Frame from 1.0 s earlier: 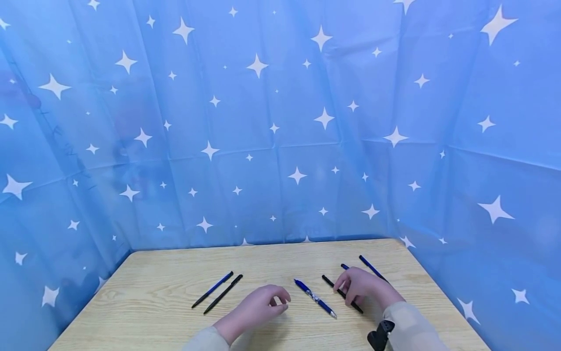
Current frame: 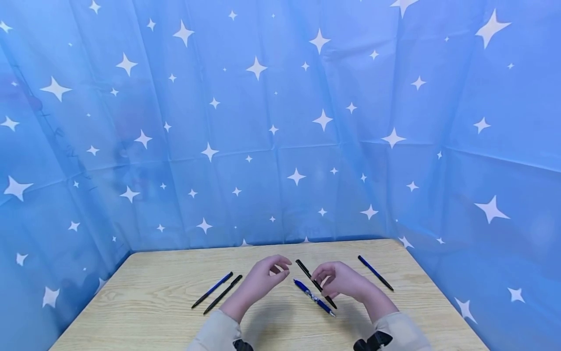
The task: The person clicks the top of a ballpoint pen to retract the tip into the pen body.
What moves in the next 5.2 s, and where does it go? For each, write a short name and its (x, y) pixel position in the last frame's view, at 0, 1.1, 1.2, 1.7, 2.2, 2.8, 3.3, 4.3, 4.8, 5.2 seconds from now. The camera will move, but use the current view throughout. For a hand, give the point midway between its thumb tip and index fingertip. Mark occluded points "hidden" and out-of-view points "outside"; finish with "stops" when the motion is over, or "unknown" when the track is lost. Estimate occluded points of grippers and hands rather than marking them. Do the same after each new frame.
black ballpoint pen: (316, 285) (296, 268) (296, 267) (291, 262) (290, 262) (290, 262) (291, 262) (313, 268) (325, 278) (332, 288)
left hand: (298, 269) (294, 246) (294, 245) (295, 242) (295, 239) (295, 239) (294, 240) (282, 263) (279, 285) (276, 303)
right hand: (323, 287) (304, 274) (303, 273) (299, 270) (299, 267) (299, 268) (300, 268) (322, 271) (334, 279) (339, 292)

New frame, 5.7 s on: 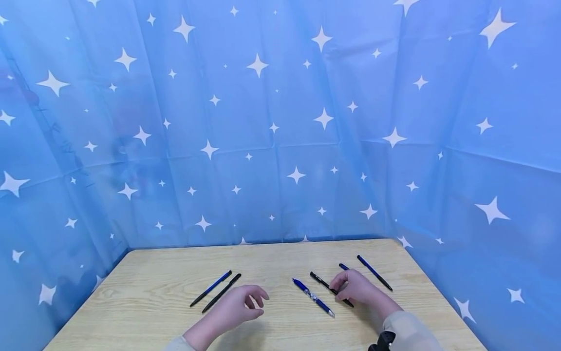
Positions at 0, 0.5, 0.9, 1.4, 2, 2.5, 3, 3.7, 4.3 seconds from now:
blue pen with black grip: (345, 267) (345, 267) (345, 267) (345, 267) (361, 278) (361, 282) (351, 283) (328, 280) (314, 273)
left hand: (273, 308) (278, 308) (287, 304) (297, 302) (309, 298) (314, 296) (313, 291) (306, 267) (302, 253)
right hand: (340, 295) (340, 295) (352, 285) (366, 283) (368, 289) (367, 291) (360, 289) (339, 284) (323, 281)

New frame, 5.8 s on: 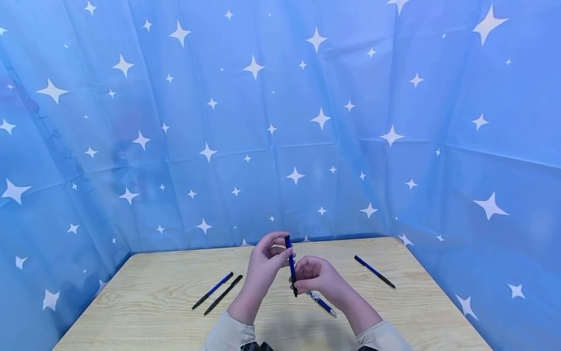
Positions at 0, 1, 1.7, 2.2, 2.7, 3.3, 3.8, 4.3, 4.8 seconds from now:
blue pen with black grip: (292, 266) (292, 269) (292, 274) (295, 274) (310, 271) (326, 273) (342, 279) stops
left hand: (298, 242) (298, 245) (298, 249) (293, 247) (287, 259) (278, 290) (274, 303) stops
right hand: (301, 280) (300, 282) (300, 286) (304, 284) (320, 278) (338, 281) (355, 287) stops

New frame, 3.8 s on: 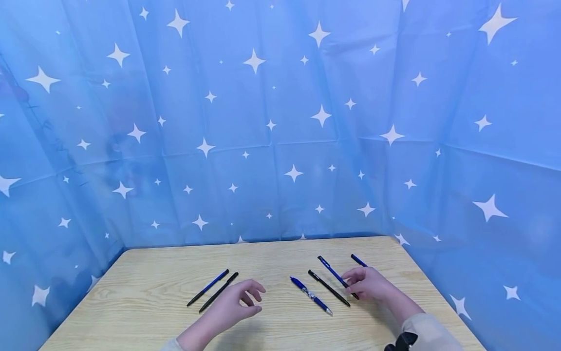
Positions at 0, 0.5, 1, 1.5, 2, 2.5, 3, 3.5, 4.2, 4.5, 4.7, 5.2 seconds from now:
blue pen with black grip: (360, 261) (360, 261) (360, 261) (360, 261) (360, 261) (376, 266) (369, 263) (368, 269) (339, 272) (327, 272) (321, 273) (322, 274)
left hand: (271, 302) (270, 302) (273, 300) (281, 297) (291, 291) (298, 289) (301, 289) (303, 289) (301, 282) (296, 276) (295, 274) (299, 263)
right hand: (351, 286) (355, 288) (354, 286) (358, 274) (370, 270) (373, 274) (374, 275) (375, 277) (356, 272) (345, 272) (339, 273) (327, 276)

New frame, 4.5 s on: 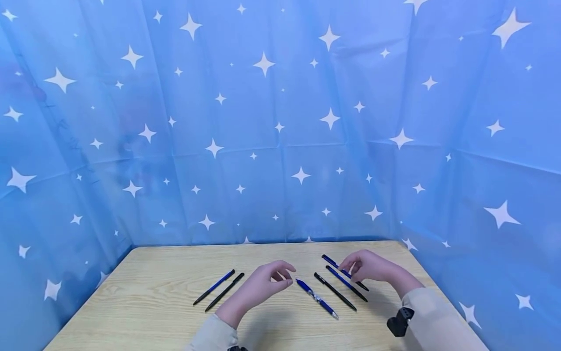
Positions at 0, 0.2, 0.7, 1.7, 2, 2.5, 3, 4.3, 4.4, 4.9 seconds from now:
blue pen with black grip: (345, 273) (340, 273) (333, 276) (309, 266) (307, 266) (305, 265) (301, 266) (299, 274) (300, 276) (319, 275)
left hand: (302, 278) (301, 277) (306, 265) (303, 248) (302, 246) (299, 243) (296, 242) (285, 251) (285, 253) (274, 266)
right hand: (352, 276) (346, 276) (334, 279) (313, 272) (309, 273) (304, 275) (298, 275) (302, 282) (303, 284) (319, 281)

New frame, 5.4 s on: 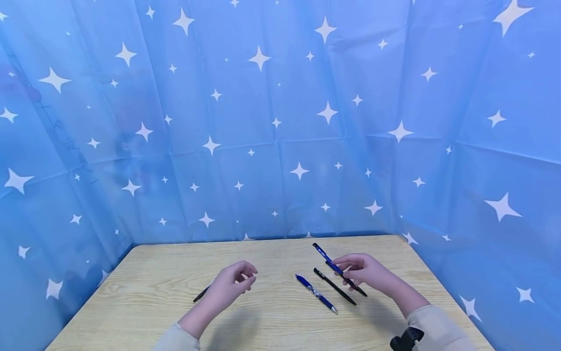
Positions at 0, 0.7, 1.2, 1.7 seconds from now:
blue pen with black grip: (339, 270) (355, 268) (363, 270) (362, 273)
left hand: (263, 276) (253, 283) (250, 283) (247, 283)
right hand: (345, 268) (366, 271) (374, 274) (372, 277)

